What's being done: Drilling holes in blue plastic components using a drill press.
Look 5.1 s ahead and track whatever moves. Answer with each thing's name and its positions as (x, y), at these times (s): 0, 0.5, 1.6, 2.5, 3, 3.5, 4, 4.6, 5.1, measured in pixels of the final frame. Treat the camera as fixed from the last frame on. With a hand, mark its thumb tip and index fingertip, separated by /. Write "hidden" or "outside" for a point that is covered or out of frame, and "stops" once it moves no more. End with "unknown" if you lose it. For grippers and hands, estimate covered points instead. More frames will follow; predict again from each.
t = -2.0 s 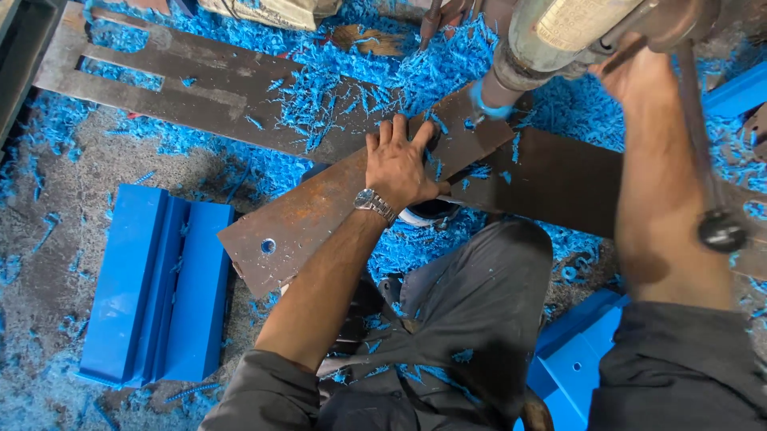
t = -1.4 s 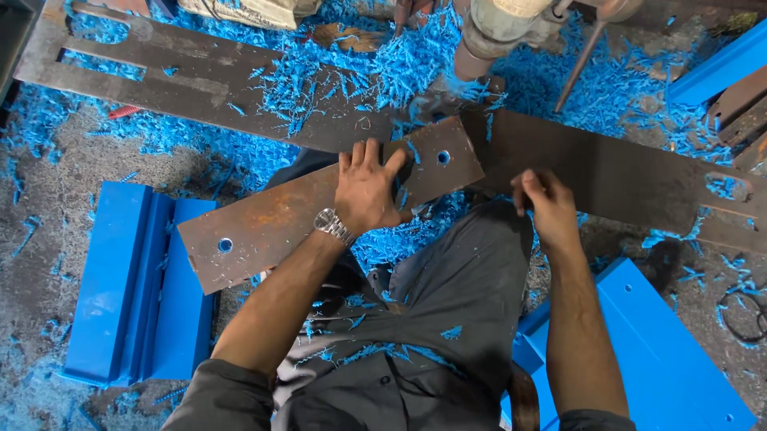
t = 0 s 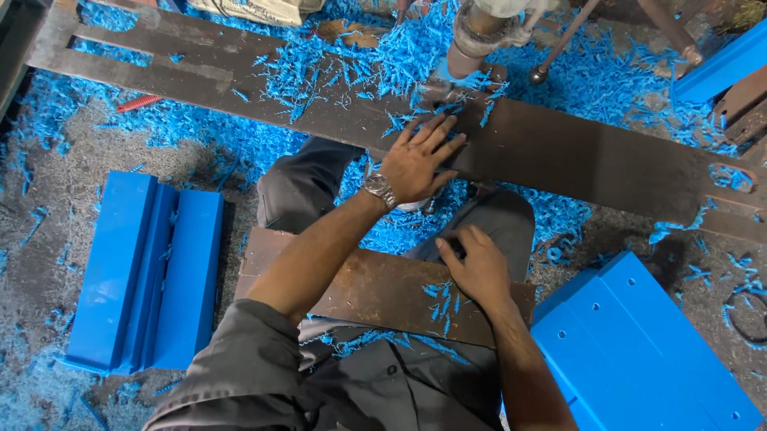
rusty metal drilling template with two holes: (383, 291) (382, 297) (384, 313) (395, 242) (415, 247) (426, 253) (438, 250) (400, 229) (358, 254)
blue plastic plate: hidden hidden hidden (392, 315) (437, 339) outside outside (585, 416) hidden
left hand: (455, 173)/(459, 131) (386, 172)/(367, 133) (322, 345)/(349, 282) (373, 278)/(378, 223) (423, 283)/(441, 242) (458, 286)/(478, 251) (472, 299)/(493, 267) (422, 284)/(434, 250) (192, 259)/(172, 246)
right hand: (439, 244)/(449, 240) (433, 252)/(442, 249) (428, 364)/(420, 280) (409, 371)/(408, 304) (416, 375)/(434, 301) outside/(672, 426) outside/(600, 417) (564, 387)/(612, 369) (349, 299)/(343, 235)

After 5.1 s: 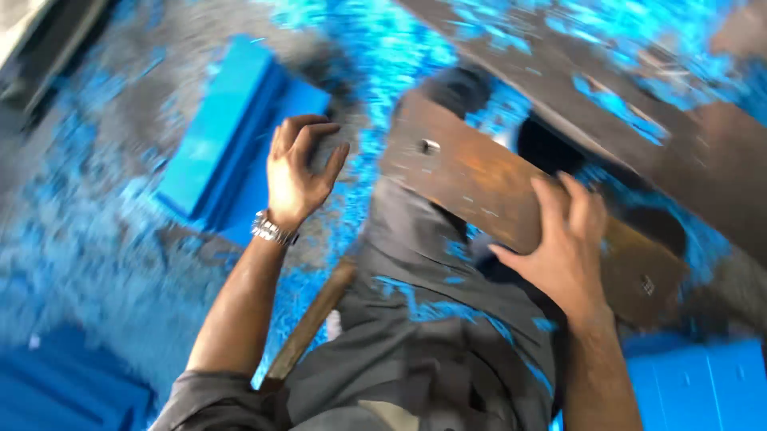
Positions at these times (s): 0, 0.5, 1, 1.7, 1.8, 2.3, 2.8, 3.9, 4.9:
rusty metal drilling template with two holes: (527, 210) (483, 220) (477, 212) (470, 214) (474, 215) (554, 203) outside (559, 286) (534, 274)
blue plastic plate: (282, 150) (266, 163) (261, 156) (272, 197) (266, 192) (244, 163) (469, 258) hidden hidden
left hand: (343, 151)/(331, 131) (291, 183)/(265, 163) (286, 173)/(251, 145) (283, 227)/(268, 173) (277, 226)/(259, 170) (263, 210)/(250, 143) (451, 296)/(502, 253) (386, 221)/(386, 185) (513, 311)/(560, 260)
right hand: (489, 253)/(523, 184) (474, 259)/(489, 187) (465, 254)/(484, 181) (449, 242)/(475, 170) (451, 245)/(476, 168) (539, 297)/(599, 225) (749, 405)/outside (509, 313)/(517, 246) (608, 336)/(674, 303)

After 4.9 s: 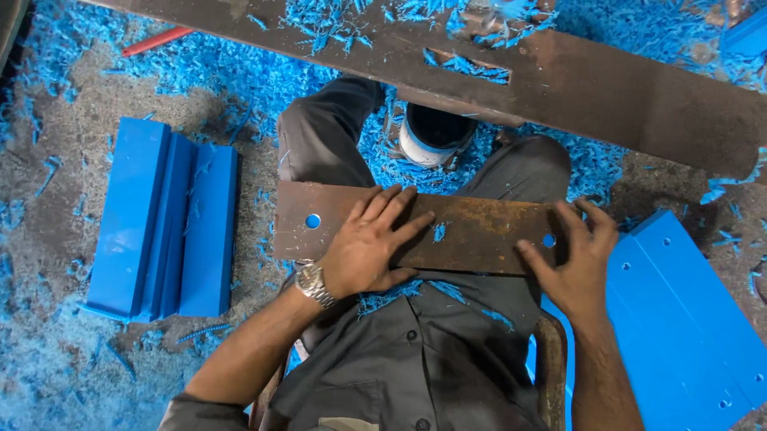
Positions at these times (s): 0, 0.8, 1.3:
rusty metal drilling template with two holes: (425, 230) (345, 170) (336, 150)
left hand: (414, 269)/(429, 209) (358, 215)/(372, 139) (352, 193)/(361, 119)
right hand: (511, 261)/(544, 212) (505, 143)/(494, 141) (592, 71)/(595, 70)

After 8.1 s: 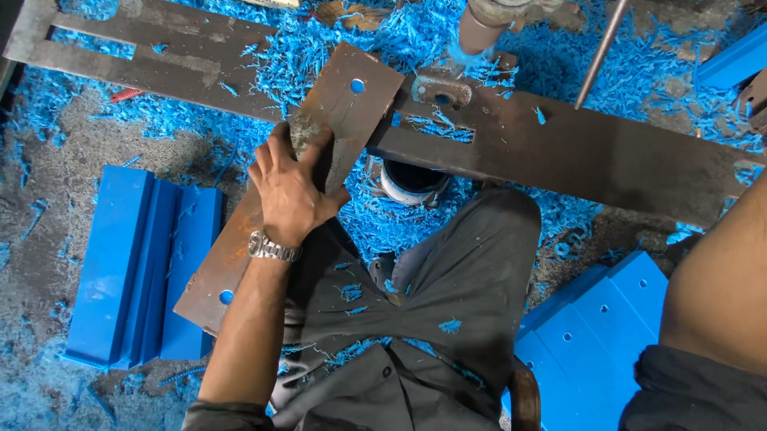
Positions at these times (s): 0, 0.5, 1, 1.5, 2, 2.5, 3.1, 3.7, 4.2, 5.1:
rusty metal drilling template with two holes: (291, 189) (346, 178) (339, 180) stops
drill press feed handle: hidden hidden (751, 48) (658, 112) (627, 126) (608, 116) (606, 116) (599, 109) (593, 101) (589, 100)
left hand: (344, 198)/(325, 128) (390, 202)/(400, 135) (408, 185)/(405, 120) (411, 180)/(408, 113) stops

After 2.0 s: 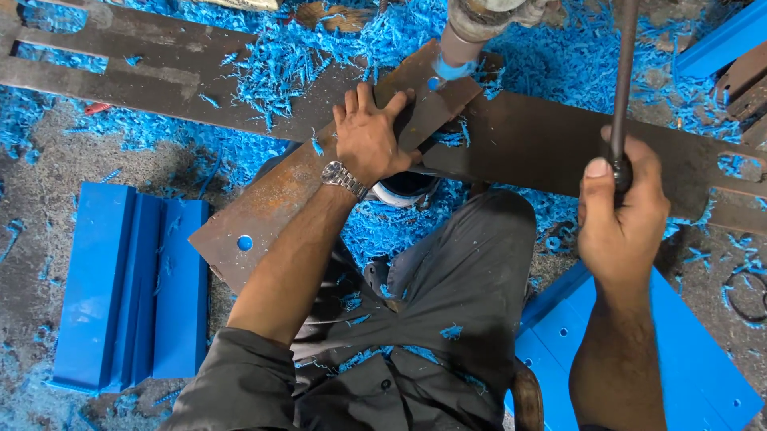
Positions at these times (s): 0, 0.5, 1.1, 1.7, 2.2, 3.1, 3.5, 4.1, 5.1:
drill press feed handle: (624, 84) (604, 78) (602, 78) (594, 73) (586, 68) (582, 68) (579, 68) (577, 69) (579, 56)
right hand: (595, 162)/(608, 141) (565, 156)/(573, 139) (557, 158)/(568, 137) (551, 147)/(555, 135) (539, 142)/(543, 136) (534, 138)/(537, 135) (528, 135)/(536, 135) (526, 130)/(544, 129) (528, 109)/(551, 108)

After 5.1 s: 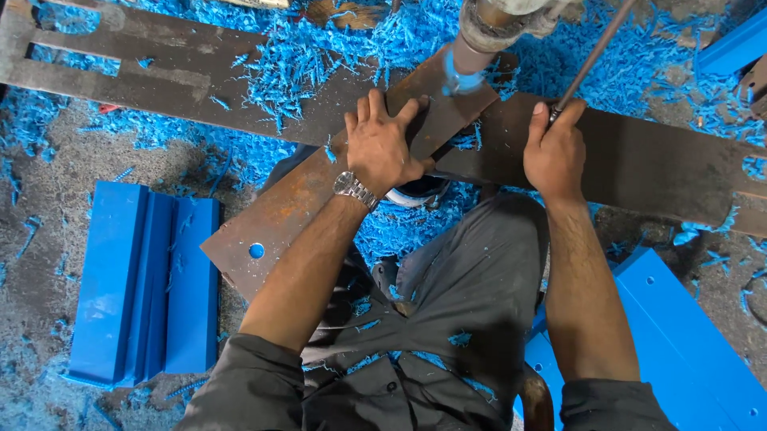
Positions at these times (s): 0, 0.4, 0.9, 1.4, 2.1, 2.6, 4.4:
drill press feed handle: (593, 54) (593, 49) (585, 45) (590, 25) (583, 5) outside hidden
right hand: (539, 109)/(563, 107) (535, 100)/(564, 98) (536, 78)/(568, 74) (538, 56)/(582, 48) (537, 18)/outside outside unknown

